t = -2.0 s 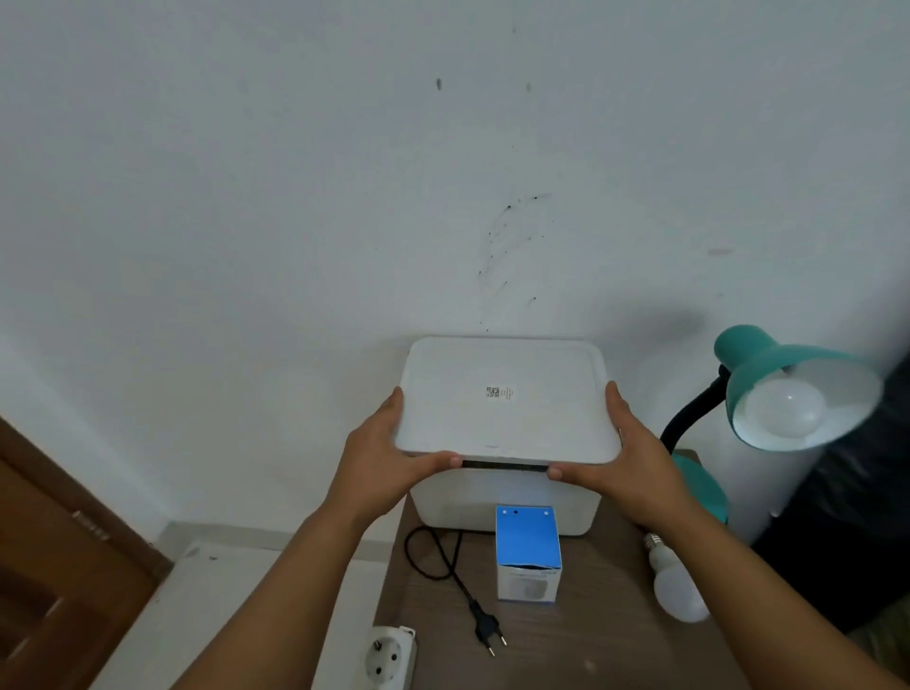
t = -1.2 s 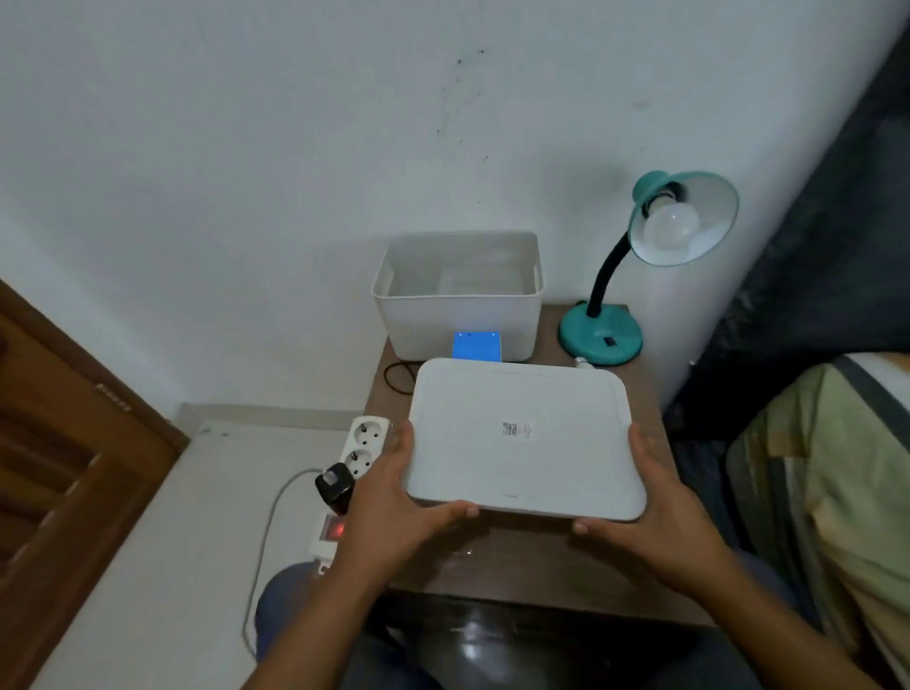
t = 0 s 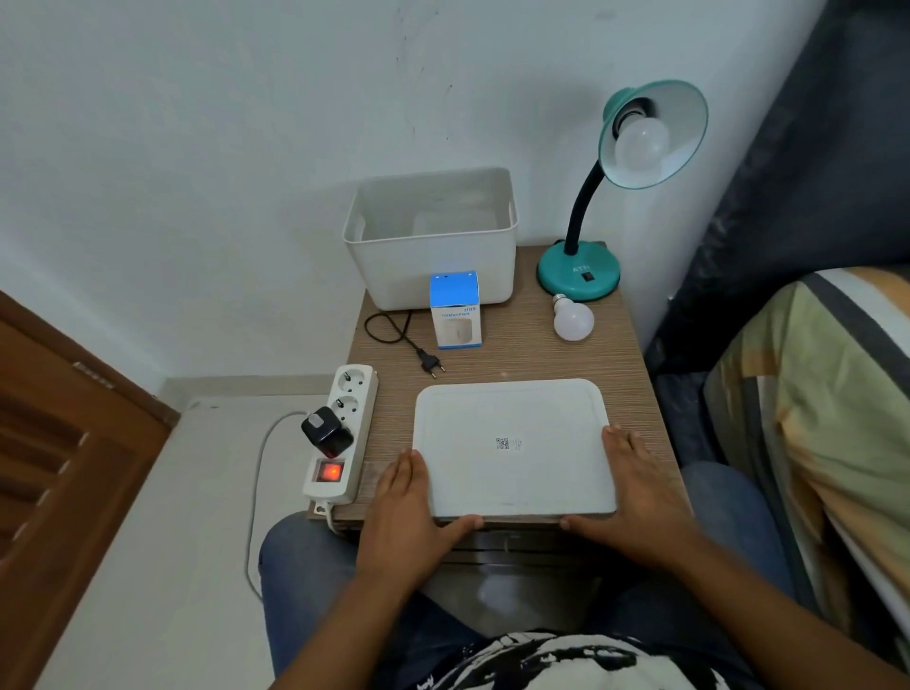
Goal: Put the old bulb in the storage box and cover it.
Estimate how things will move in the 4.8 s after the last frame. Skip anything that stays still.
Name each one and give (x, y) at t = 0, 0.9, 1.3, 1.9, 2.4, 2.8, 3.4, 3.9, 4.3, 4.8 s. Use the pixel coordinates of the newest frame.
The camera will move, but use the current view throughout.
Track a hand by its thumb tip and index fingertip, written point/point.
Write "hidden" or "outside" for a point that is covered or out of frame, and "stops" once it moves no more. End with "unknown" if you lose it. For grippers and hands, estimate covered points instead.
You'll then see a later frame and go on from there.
white light bulb: (572, 319) (567, 317) (564, 284) (474, 199) (471, 217) stops
left hand: (480, 506)/(408, 440) (405, 247)/(342, 217) (399, 233)/(354, 223) (387, 240)/(341, 222) (390, 238)/(343, 221) (391, 240)/(342, 221) (367, 242)/(331, 220) (427, 383)/(408, 349) (473, 500)/(415, 423) (464, 520)/(409, 438)
right hand: (560, 516)/(607, 420) (556, 323)/(576, 295) (558, 305)/(570, 270) (467, 211)/(477, 180) (463, 230)/(469, 202) (463, 239)/(468, 208) (504, 237)/(515, 189) (570, 373)/(582, 331) (585, 464)/(589, 421) (579, 528)/(589, 450)

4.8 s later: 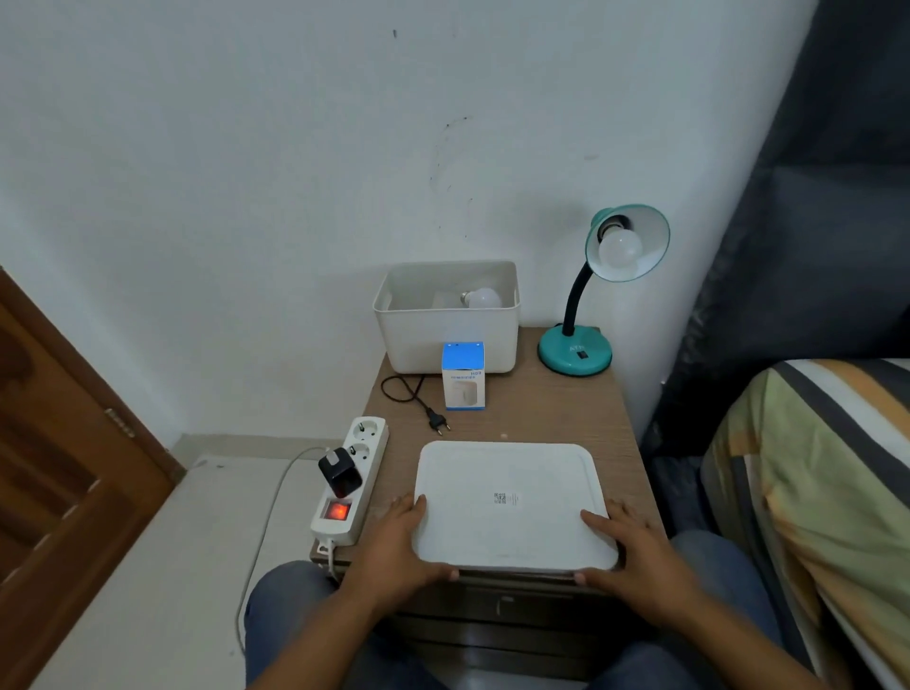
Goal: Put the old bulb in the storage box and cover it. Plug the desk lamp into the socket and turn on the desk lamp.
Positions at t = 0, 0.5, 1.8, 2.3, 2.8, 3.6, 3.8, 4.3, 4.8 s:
white storage box lid: (512, 504) (509, 422) (448, 286) stops
black lamp plug with cord: (435, 420) (435, 420) (435, 420) (435, 420) (435, 420) (433, 423) (415, 414) (377, 402) (365, 412)
left hand: (461, 563)/(415, 482) (457, 473)/(407, 397) (405, 317)/(379, 278) (398, 317)/(372, 280) (355, 426)/(350, 408) (354, 443)/(355, 419) stops
right hand: (570, 577)/(581, 505) (573, 484)/(603, 411) (485, 309)/(507, 276) (495, 308)/(512, 273) (446, 394)/(445, 386) (417, 429)/(416, 419) (401, 419)/(402, 403) (370, 408)/(366, 395) (371, 415)/(353, 404)

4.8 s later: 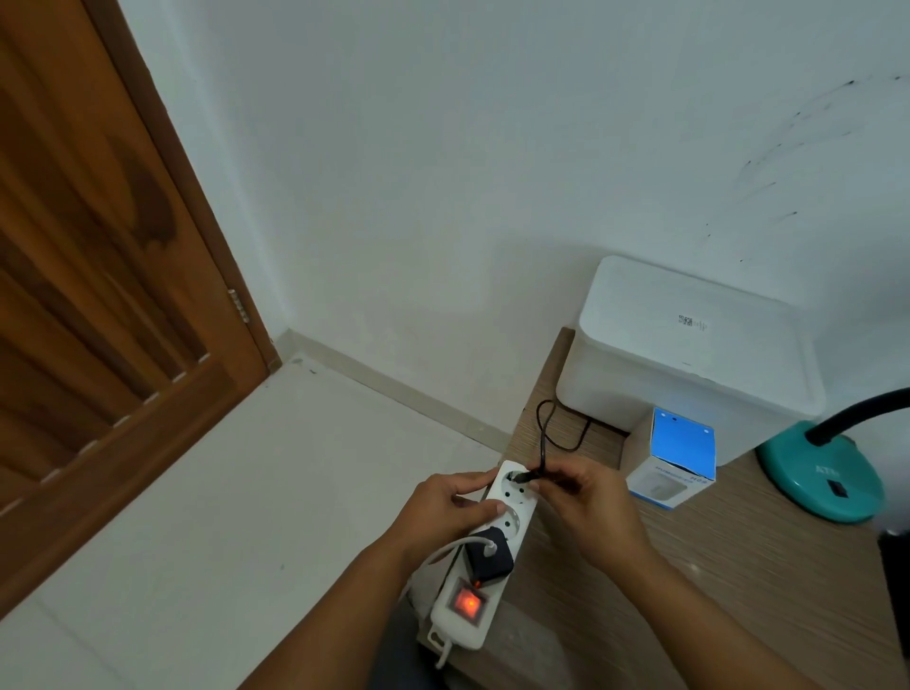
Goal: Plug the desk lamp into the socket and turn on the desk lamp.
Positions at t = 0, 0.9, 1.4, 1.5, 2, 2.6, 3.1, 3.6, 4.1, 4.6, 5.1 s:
black lamp plug with cord: (529, 477) (512, 484) stops
left hand: (502, 508)/(509, 471) (503, 506)/(507, 473) (502, 506)/(507, 472) (501, 507)/(507, 472) (501, 507)/(507, 471) (550, 473)/(552, 439) (773, 585)/(775, 536) (803, 531)/(799, 469) (812, 530)/(800, 462) (819, 524)/(810, 459) (816, 525)/(810, 458)
right hand: (536, 483)/(521, 466) (519, 477)/(505, 475) (520, 477)/(509, 469) (515, 483)/(506, 475) (513, 484)/(506, 473) (662, 586)/(656, 542) (844, 635)/(845, 591) (839, 533)/(853, 501) (830, 522)/(841, 484) (834, 529)/(841, 485) (831, 530)/(843, 486)

